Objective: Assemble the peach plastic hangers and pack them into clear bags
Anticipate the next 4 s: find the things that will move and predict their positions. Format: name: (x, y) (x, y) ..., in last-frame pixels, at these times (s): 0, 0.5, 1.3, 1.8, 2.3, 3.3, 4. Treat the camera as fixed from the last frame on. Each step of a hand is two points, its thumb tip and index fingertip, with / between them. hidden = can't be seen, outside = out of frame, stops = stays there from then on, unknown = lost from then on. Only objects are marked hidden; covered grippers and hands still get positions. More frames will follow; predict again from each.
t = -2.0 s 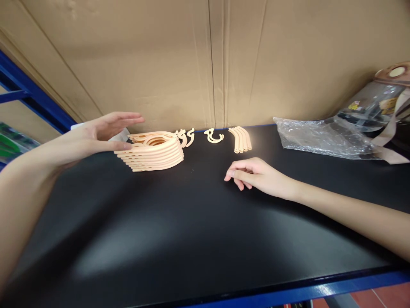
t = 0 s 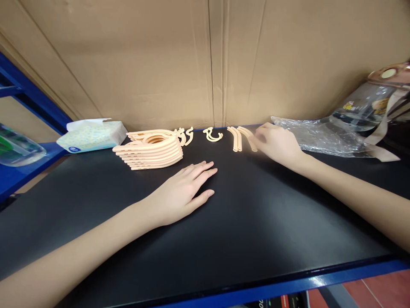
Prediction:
peach curved hanger arm: (247, 137) (255, 135) (228, 162) (222, 180) (221, 190) stops
peach curved hanger arm: (252, 136) (257, 133) (229, 158) (222, 175) (221, 184) stops
right hand: (250, 138)/(257, 146) (263, 141)/(266, 143) (240, 169)/(235, 162) (235, 182)/(229, 178) (235, 193)/(236, 186) (229, 189)/(231, 181) (219, 137)/(219, 139)

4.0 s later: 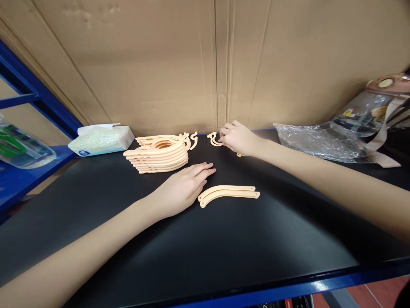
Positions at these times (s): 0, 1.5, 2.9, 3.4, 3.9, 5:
peach hanger hook: (215, 143) (235, 169) stops
small peach hanger clip: (193, 141) (193, 141) hidden hidden (193, 140) (210, 163)
small peach hanger clip: (188, 141) (188, 141) (188, 142) (187, 141) (192, 143) (210, 159)
left hand: (205, 182)/(216, 172) (203, 181)/(216, 171) (214, 148)/(209, 144) (211, 150)/(207, 148) (208, 150)/(207, 156) (194, 177)/(202, 175)
right hand: (223, 142)/(224, 143) (249, 170)/(245, 175) (244, 173)/(241, 175) (242, 177)/(240, 177) stops

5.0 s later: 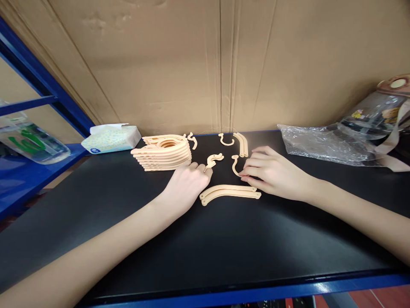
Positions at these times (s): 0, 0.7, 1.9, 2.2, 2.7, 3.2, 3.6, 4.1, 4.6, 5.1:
small peach hanger clip: (212, 163) (215, 164) (217, 166) stops
small peach hanger clip: (194, 141) (194, 141) (194, 141) (194, 141) (194, 141) (194, 141) (194, 141) (194, 141) (197, 142) (209, 141)
small peach hanger clip: (185, 137) (185, 137) (185, 137) (185, 137) (185, 137) (185, 137) (185, 137) (185, 137) (191, 139) (204, 139)
left hand: (196, 176)/(204, 174) (196, 176)/(207, 173) (201, 171)/(208, 170) (205, 169)/(211, 163) (210, 169)/(217, 165) (211, 170)/(218, 166) (211, 171)/(219, 167) (193, 175)/(213, 183) (193, 171)/(210, 180) (196, 171)/(211, 180)
right hand: (243, 176)/(243, 178) (243, 176)/(243, 177) (244, 177)/(241, 177) (244, 177)/(241, 177) (244, 178)/(241, 177) (243, 179)/(240, 177) (243, 179)/(240, 177) (213, 137)/(198, 135) (203, 142)/(196, 145) (219, 143)/(210, 148)

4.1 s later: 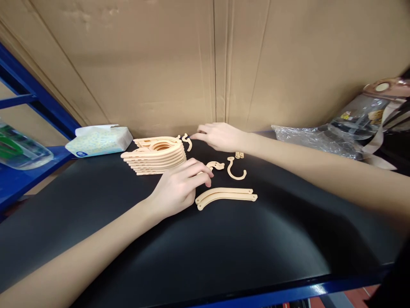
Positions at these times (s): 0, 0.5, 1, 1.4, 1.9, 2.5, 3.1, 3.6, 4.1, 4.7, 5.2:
peach curved hanger arm: (227, 196) (227, 196) (227, 196) (227, 196) (227, 196) (227, 197) (228, 196) (229, 196) (231, 196) (240, 197) (248, 212)
peach curved hanger arm: (224, 190) (224, 190) (224, 190) (224, 190) (224, 190) (224, 190) (224, 190) (224, 190) (230, 191) (238, 186) (241, 194)
peach hanger hook: (233, 172) (233, 172) (233, 172) (233, 172) (233, 172) (232, 173) (236, 176) (236, 157) (235, 159) stops
small peach hanger clip: (188, 143) (191, 145) (205, 143) (209, 150) stops
small peach hanger clip: (179, 138) (186, 141) (199, 141) (203, 149) stops
left hand: (188, 180)/(209, 188) (188, 176)/(206, 185) (192, 176)/(207, 185) (193, 177)/(207, 186) (192, 176)/(207, 184) (218, 201)/(218, 196) (214, 193)/(214, 196) (214, 198)/(214, 197) (215, 201)/(221, 197) (225, 208)/(229, 194) (227, 202)/(223, 202)
right hand: (208, 139)/(193, 137) (198, 145)/(191, 148) (214, 146)/(206, 150) (218, 151)/(210, 155) (236, 142)/(238, 144) (242, 161)/(229, 160) (243, 164)/(237, 166) (238, 164)/(242, 170) (236, 167)/(239, 172) (234, 169)/(238, 174) (235, 169)/(233, 167)

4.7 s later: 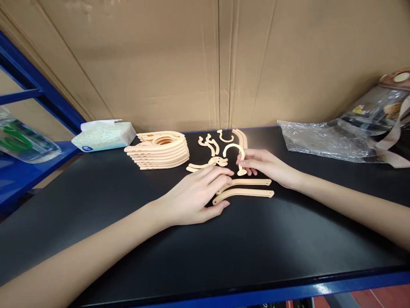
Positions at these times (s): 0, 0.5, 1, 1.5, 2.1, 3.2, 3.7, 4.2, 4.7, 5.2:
peach curved hanger arm: (243, 192) (252, 208) (200, 185) (212, 183) (213, 182) (222, 177) (225, 178) stops
peach curved hanger arm: (242, 181) (245, 189) stops
left hand: (228, 203)/(232, 189) (231, 197)/(226, 197) (212, 157)/(214, 165) (224, 185)/(216, 188) (220, 185)/(216, 182) (220, 181)/(227, 179) (220, 183)/(231, 172) (217, 181)/(230, 174) stops
right hand: (238, 163)/(242, 169) (239, 164)/(237, 162) (240, 164)/(231, 154) (239, 167)/(233, 155) (236, 171)/(239, 162) (241, 161)/(235, 148) stops

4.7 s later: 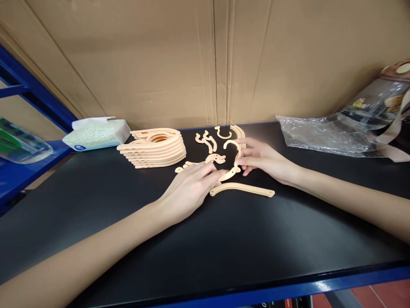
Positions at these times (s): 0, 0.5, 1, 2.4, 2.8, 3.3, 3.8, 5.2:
peach curved hanger arm: (223, 177) (224, 177) (224, 177) (209, 176) (207, 175) (202, 179) (199, 187) (202, 194)
peach curved hanger arm: (243, 187) (243, 187) (243, 187) (242, 192) (233, 187) (238, 182) (237, 179) (236, 184)
peach hanger hook: (236, 152) (236, 153) (236, 153) (225, 145) (217, 144) (216, 151) (218, 156) (224, 163)
left hand: (216, 179)/(227, 173) (217, 180)/(227, 174) (216, 179)/(228, 173) (211, 181)/(219, 166) (215, 175)/(215, 168) (220, 173)/(213, 180) (220, 171)/(223, 174) (223, 181)/(222, 186)
right hand: (235, 163)/(230, 145) (234, 163)/(232, 147) (235, 164)/(229, 148) (234, 186)/(234, 177) (237, 185)/(233, 187) (240, 176)/(234, 180) (230, 185)/(236, 180) (230, 191)/(237, 184)

